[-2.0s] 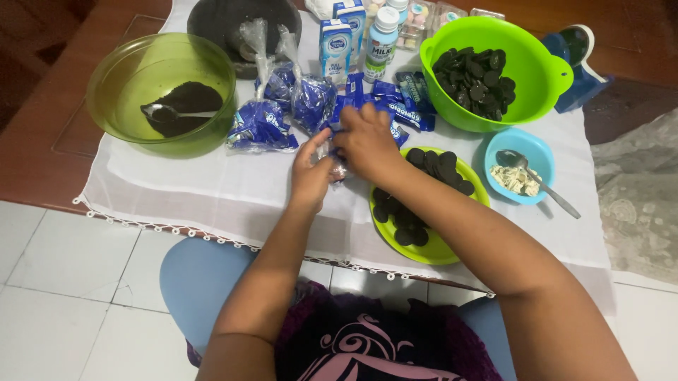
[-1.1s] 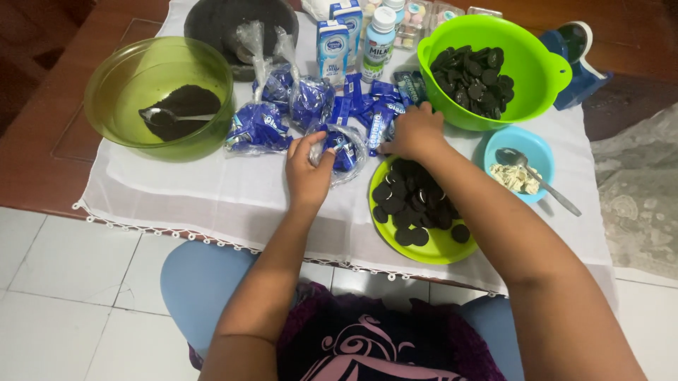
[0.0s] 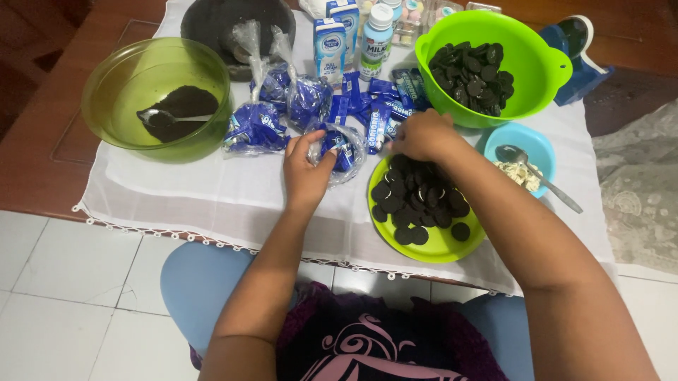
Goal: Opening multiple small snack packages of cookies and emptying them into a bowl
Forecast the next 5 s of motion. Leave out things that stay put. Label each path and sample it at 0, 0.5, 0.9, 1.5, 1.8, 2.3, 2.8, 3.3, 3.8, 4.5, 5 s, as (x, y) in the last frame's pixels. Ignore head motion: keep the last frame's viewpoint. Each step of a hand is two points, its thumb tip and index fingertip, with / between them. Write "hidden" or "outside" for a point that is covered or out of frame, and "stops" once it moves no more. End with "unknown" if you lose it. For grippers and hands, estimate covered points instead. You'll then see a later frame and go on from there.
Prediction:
blue cookie packet: (376, 127) (376, 127) (373, 125) (396, 116) (430, 158) (459, 157) (479, 153) (498, 164) (480, 200) (470, 192) (471, 193)
left hand: (334, 156)/(324, 134) (334, 156)/(327, 136) (328, 143)/(312, 134) (370, 149)/(361, 137) (417, 146)/(418, 151) (433, 175)/(428, 149) (445, 155)/(440, 146) (459, 159)/(468, 156) (466, 155)/(466, 160) (458, 167)/(460, 170) (453, 176)/(463, 172)
right hand: (390, 143)/(398, 143) (341, 177)/(343, 175) (366, 136)/(390, 118) (398, 127)/(405, 116) (438, 154)/(430, 152) (465, 154)/(467, 154) (444, 170)/(444, 169) (471, 159)/(473, 156) (478, 159)/(474, 166) (464, 170)/(468, 180) (461, 173)/(460, 180)

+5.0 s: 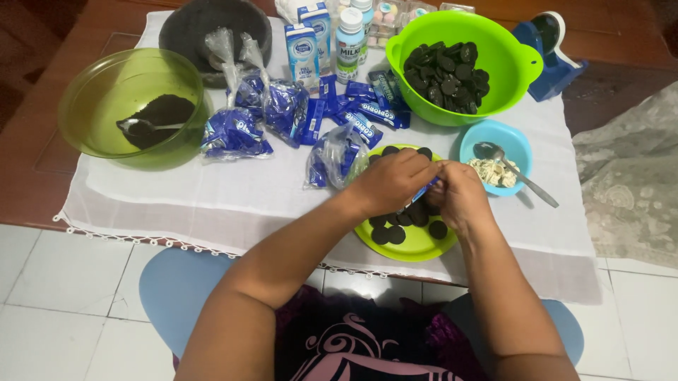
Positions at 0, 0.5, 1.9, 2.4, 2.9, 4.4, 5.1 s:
clear plastic bag of blue wrappers: (336, 159) (336, 159) (336, 159) (336, 159) (336, 159) (336, 159) (309, 164)
blue cookie packet: (423, 190) (416, 190) (433, 165) (387, 240) (457, 189) (415, 142) (319, 151)
left hand: (425, 175)/(435, 170) (425, 158)/(432, 161) (439, 147)/(434, 158) (411, 114)/(419, 130) (426, 157)/(427, 152) (412, 124)/(415, 114) (302, 166)/(306, 120)
right hand: (435, 172)/(435, 179) (430, 163)/(437, 169) (436, 168)/(446, 170) (398, 241)/(399, 246) (462, 182)/(471, 192) (411, 143)/(426, 133) (332, 167)/(323, 173)

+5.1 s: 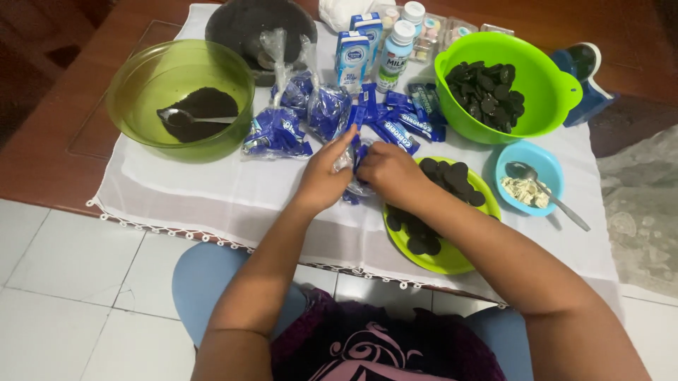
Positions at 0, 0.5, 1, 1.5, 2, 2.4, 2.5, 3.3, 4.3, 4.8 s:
clear plastic bag of blue wrappers: (352, 169) (345, 172) (352, 171) (364, 167) stops
blue cookie packet: (395, 133) (395, 133) (395, 133) (395, 133) (421, 131) (454, 174) (466, 179) (486, 181) (495, 195) (505, 190)
left hand: (346, 171)/(356, 126) (332, 158)/(343, 137) (344, 156)/(340, 127) (348, 152)/(339, 124) (364, 155)/(349, 125) (440, 176)/(449, 142) (456, 181)/(461, 169) (485, 171)/(478, 177) (493, 188)/(498, 190) (507, 182)/(517, 180)
right hand: (370, 174)/(361, 179) (358, 180)/(355, 178) (352, 167)/(347, 164) (406, 135)/(413, 134) (435, 127)/(433, 136) (483, 166)/(474, 183) (482, 177)/(473, 182) (484, 177)/(486, 178) (500, 188)/(503, 202) (504, 184)/(505, 187)

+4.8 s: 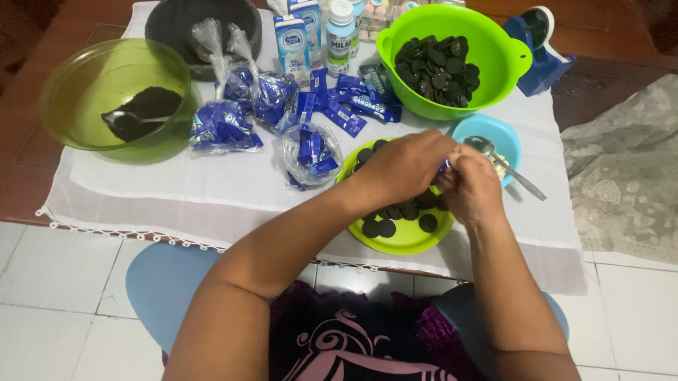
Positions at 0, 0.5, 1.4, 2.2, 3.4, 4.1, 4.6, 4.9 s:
clear plastic bag of blue wrappers: (310, 156) (310, 156) (310, 156) (310, 156) (304, 153) (295, 154) (284, 138) (279, 136)
blue cookie packet: (445, 165) (416, 162) (443, 198) (426, 188) (310, 160) hidden hidden hidden
left hand: (442, 157)/(453, 154) (424, 122)/(429, 122) (445, 172)/(443, 168) (419, 137)/(421, 146) (293, 164)/(307, 130) (276, 148)/(288, 115) (255, 120)/(242, 99) (298, 131)/(293, 116)
right hand: (448, 159)/(449, 163) (434, 164)/(422, 161) (446, 203)/(446, 203) (436, 186)/(439, 182) (302, 190)/(306, 166) (293, 190)/(293, 155) (352, 143)/(347, 140) (361, 131)/(359, 130)

